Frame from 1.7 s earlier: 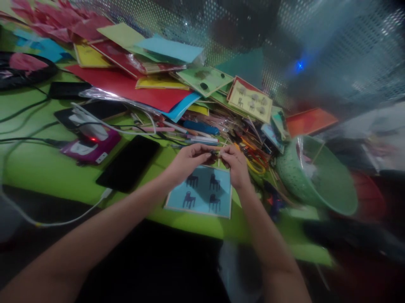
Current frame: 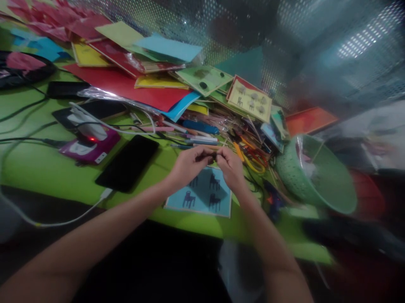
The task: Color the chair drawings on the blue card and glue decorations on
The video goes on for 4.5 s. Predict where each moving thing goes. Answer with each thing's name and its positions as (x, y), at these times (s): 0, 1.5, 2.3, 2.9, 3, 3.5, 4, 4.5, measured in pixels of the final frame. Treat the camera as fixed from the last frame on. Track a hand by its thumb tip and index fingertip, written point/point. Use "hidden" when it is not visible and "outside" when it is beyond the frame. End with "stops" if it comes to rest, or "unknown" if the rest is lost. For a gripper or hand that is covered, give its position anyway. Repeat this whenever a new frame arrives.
small dark rolled paper decoration: (215, 155) (193, 152) (209, 153) hidden hidden hidden hidden hidden
left hand: (213, 159)/(215, 155) (195, 142)/(199, 145) (212, 152)/(210, 156) (193, 144)/(197, 140) (194, 146)/(199, 143) (193, 147)/(201, 142) (195, 144)/(200, 142) (197, 142)/(201, 143)
right hand: (218, 157)/(219, 162) (233, 142)/(235, 155) (213, 155)/(212, 154) (207, 160)/(207, 157) (208, 159)/(208, 157) (217, 154)/(212, 153) (267, 222)/(252, 215) (249, 176)/(243, 172)

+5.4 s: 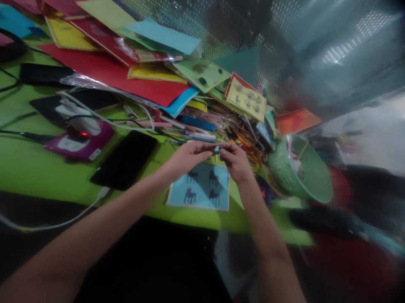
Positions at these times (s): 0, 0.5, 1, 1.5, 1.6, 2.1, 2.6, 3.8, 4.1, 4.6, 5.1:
left hand: (214, 154)/(217, 150) (211, 152)/(210, 148) (213, 153)/(216, 147) (213, 155)/(212, 150) (213, 156)/(212, 152) (213, 156)/(211, 153) (213, 156)/(213, 153) (218, 156)/(213, 152) (216, 154)/(213, 149) (217, 155)/(216, 149) (214, 154)/(214, 146)
right hand: (219, 152)/(219, 146) (213, 147)/(216, 154) (213, 154)/(216, 160) (216, 154)/(214, 158) (216, 155)/(214, 159) (216, 156)/(213, 161) (218, 158)/(215, 164) (223, 156)/(220, 160) (221, 154)/(217, 153) (223, 152)/(221, 154) (218, 154)/(216, 149)

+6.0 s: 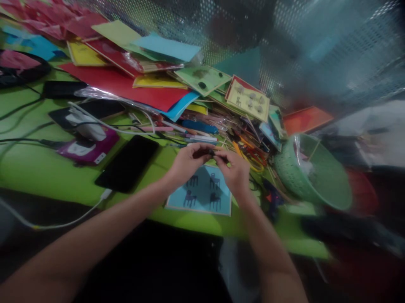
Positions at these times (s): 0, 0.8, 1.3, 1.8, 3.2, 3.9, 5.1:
small dark rolled paper decoration: (212, 153) (213, 151) (195, 144) (203, 150) (212, 157) (210, 157) (215, 158)
left hand: (214, 157)/(215, 149) (212, 156)/(211, 149) (201, 149)/(203, 141) (210, 156)/(212, 149) (214, 163)/(213, 155) (211, 162)/(214, 157) (215, 158)/(216, 155)
right hand: (216, 156)/(213, 156) (218, 155)/(219, 155) (253, 180)/(255, 174) unknown

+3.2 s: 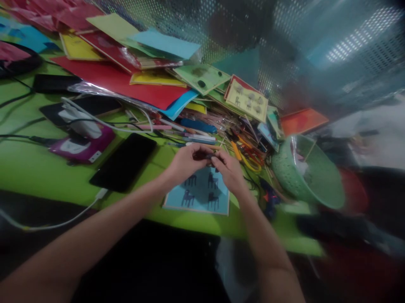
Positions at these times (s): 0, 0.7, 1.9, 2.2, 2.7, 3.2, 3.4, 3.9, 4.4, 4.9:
small dark rolled paper decoration: (211, 157) (209, 157) (214, 158) (214, 157) (219, 148) (217, 155) (219, 155) hidden hidden hidden
left hand: (212, 162)/(212, 154) (209, 162)/(212, 156) (214, 158)/(215, 155) (213, 158)/(213, 157) (192, 133)/(192, 136) (185, 126)/(186, 133) (186, 130)/(185, 132) (195, 142)/(194, 138) (196, 144)/(198, 141) (197, 149)/(198, 147)
right hand: (211, 158)/(214, 164) (211, 158)/(215, 168) (217, 151)/(217, 164) (217, 151)/(217, 164) (218, 151)/(218, 153) (218, 156)/(213, 151) (221, 158)/(217, 157) (211, 160)/(209, 151) stops

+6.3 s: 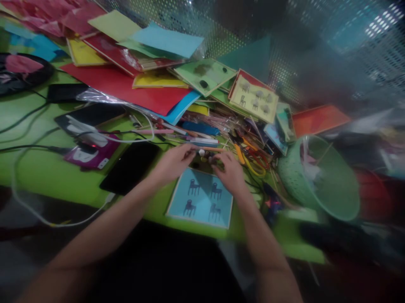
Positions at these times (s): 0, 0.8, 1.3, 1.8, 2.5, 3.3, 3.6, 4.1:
left hand: (196, 155)/(201, 151) (181, 149)/(183, 150) (196, 161)/(198, 155) (199, 165)/(203, 154) (185, 153)/(188, 149) (200, 162)/(202, 152) (199, 161)/(202, 153) (191, 165)/(191, 166)
right hand: (214, 166)/(211, 159) (202, 169)/(197, 160) (216, 163)/(217, 157) (214, 164)/(215, 155) (216, 163)/(216, 155) (214, 166)/(217, 154) (216, 165)/(217, 155) (238, 157)/(236, 154)

